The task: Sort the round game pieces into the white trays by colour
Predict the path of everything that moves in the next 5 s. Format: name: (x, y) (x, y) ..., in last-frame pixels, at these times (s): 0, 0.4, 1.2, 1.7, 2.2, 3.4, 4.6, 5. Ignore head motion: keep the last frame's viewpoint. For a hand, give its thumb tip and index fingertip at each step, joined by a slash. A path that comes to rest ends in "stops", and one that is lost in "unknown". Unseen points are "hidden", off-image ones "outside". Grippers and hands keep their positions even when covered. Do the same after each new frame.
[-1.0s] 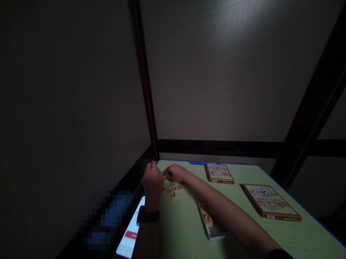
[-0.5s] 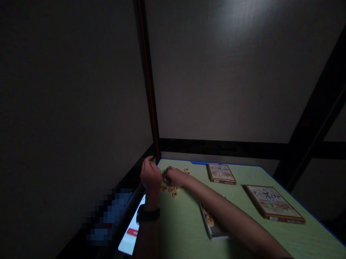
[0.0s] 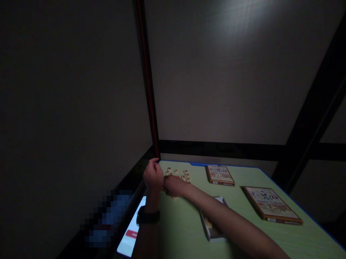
round wooden piece with red character: hidden (198, 180) (220, 221) (215, 222) stops
left hand: (154, 165)/(158, 160) (197, 176)/(198, 181) (207, 189)/(202, 182) (209, 193)/(202, 184) (218, 213)/(213, 203) (174, 172)/(175, 174) (168, 190)/(171, 191) (196, 196)/(195, 198)
right hand: (168, 190)/(162, 187) (199, 183)/(195, 178) (230, 227)/(218, 224) (221, 226)/(217, 226) (220, 210)/(209, 202) (224, 223)/(214, 215) (221, 209)/(213, 209) (215, 213)/(208, 200)

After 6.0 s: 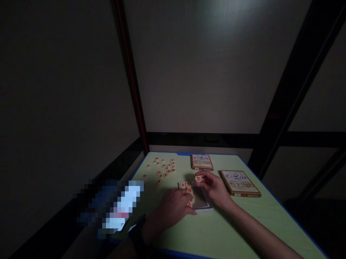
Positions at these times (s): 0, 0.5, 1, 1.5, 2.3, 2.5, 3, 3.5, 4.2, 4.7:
round wooden piece with red character: (198, 178) (197, 181) (195, 191) (187, 205) stops
left hand: (195, 213)/(190, 206) (192, 217)/(189, 208) (190, 219)/(189, 212) (181, 224)/(176, 217) (155, 172)/(158, 175) (154, 170)/(157, 172) (192, 189)/(191, 188) (183, 183)/(181, 188) (173, 173)/(172, 179) (161, 165)/(165, 166)
right hand: (196, 182)/(195, 178) (193, 186)/(193, 179) (193, 198)/(193, 194) (186, 214)/(184, 209) (192, 190)/(189, 193) (192, 189)/(190, 193) (193, 184)/(196, 188) (200, 207)/(199, 205) (201, 207)/(199, 211) (195, 192)/(197, 200)

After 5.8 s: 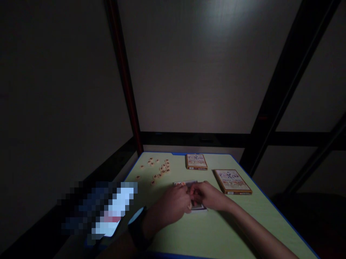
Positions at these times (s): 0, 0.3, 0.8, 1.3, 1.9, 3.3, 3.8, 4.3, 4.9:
round wooden piece with black character: hidden hidden hidden hidden hidden (188, 179) (191, 188) hidden hidden
round wooden piece with black character: hidden hidden hidden hidden hidden (199, 176) (199, 176) (190, 190) hidden
left hand: (190, 204)/(189, 204) (172, 186)/(176, 189) (151, 174)/(157, 172) (152, 166)/(153, 165) (151, 162)/(151, 161) (187, 183)/(191, 177) (191, 193)/(194, 188) (182, 182)/(186, 182) (186, 183)/(187, 183)
right hand: (194, 198)/(191, 199) (191, 201)/(190, 202) (188, 199)/(187, 201) (190, 186)/(190, 189) (190, 186)/(190, 189) (195, 181)/(194, 176) (196, 180)/(194, 175) (196, 195)/(191, 190) (194, 186)/(191, 184)

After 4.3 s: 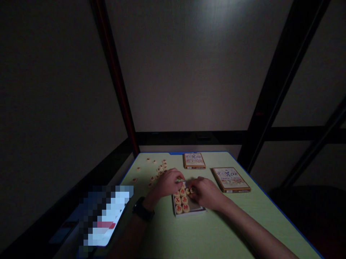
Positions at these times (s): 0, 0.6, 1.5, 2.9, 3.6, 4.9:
left hand: (180, 183)/(184, 182) (184, 184)/(185, 184) (179, 179)/(183, 182) (154, 180)/(155, 177) (151, 190)/(152, 180) (177, 170)/(179, 166)
right hand: (194, 195)/(190, 190) (192, 186)/(189, 184) (191, 189)/(186, 183) (157, 163)/(151, 161) (168, 164)/(162, 165) (186, 170)/(184, 164)

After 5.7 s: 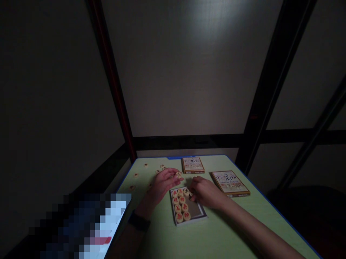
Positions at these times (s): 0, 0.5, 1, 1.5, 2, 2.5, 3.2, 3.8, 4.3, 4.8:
round wooden piece with black character: (178, 175) (180, 177) (183, 185) (185, 193) hidden hidden hidden hidden hidden hidden
left hand: (180, 176)/(177, 173) (182, 180)/(180, 176) (186, 188)/(183, 177) (189, 198)/(188, 194) (191, 203)/(189, 198) (192, 204)/(190, 197) (187, 191)/(185, 190) (186, 193)/(186, 189) (160, 165)/(163, 165) (161, 166)/(165, 166)
right hand: (193, 198)/(192, 195) (192, 195)/(189, 191) (185, 188)/(180, 182) (196, 195)/(190, 192) (194, 191)/(190, 189) (195, 193)/(190, 188) (195, 192)/(190, 184) (195, 194)/(190, 188) (195, 193)/(190, 189) (197, 192)/(191, 185)

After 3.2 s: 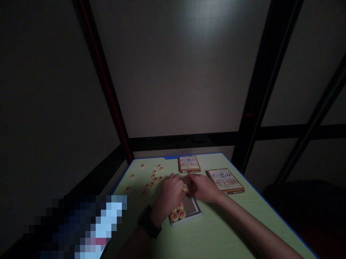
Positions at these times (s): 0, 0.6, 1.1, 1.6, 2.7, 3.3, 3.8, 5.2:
round wooden piece with black character: hidden hidden hidden hidden hidden (168, 169) (192, 184) (187, 198)
left hand: (182, 190)/(181, 189) (182, 192)/(182, 188) (156, 165)/(159, 165) (158, 166)/(161, 166) (161, 170)/(166, 171) (166, 170)/(168, 168) (191, 199)/(193, 195) (174, 184)/(173, 191)
right hand: (191, 191)/(186, 183) (191, 192)/(186, 187) (191, 192)/(185, 187) (192, 191)/(187, 184) (194, 190)/(187, 182) (193, 190)/(186, 181) (198, 187)/(189, 182) (193, 199)/(189, 198)

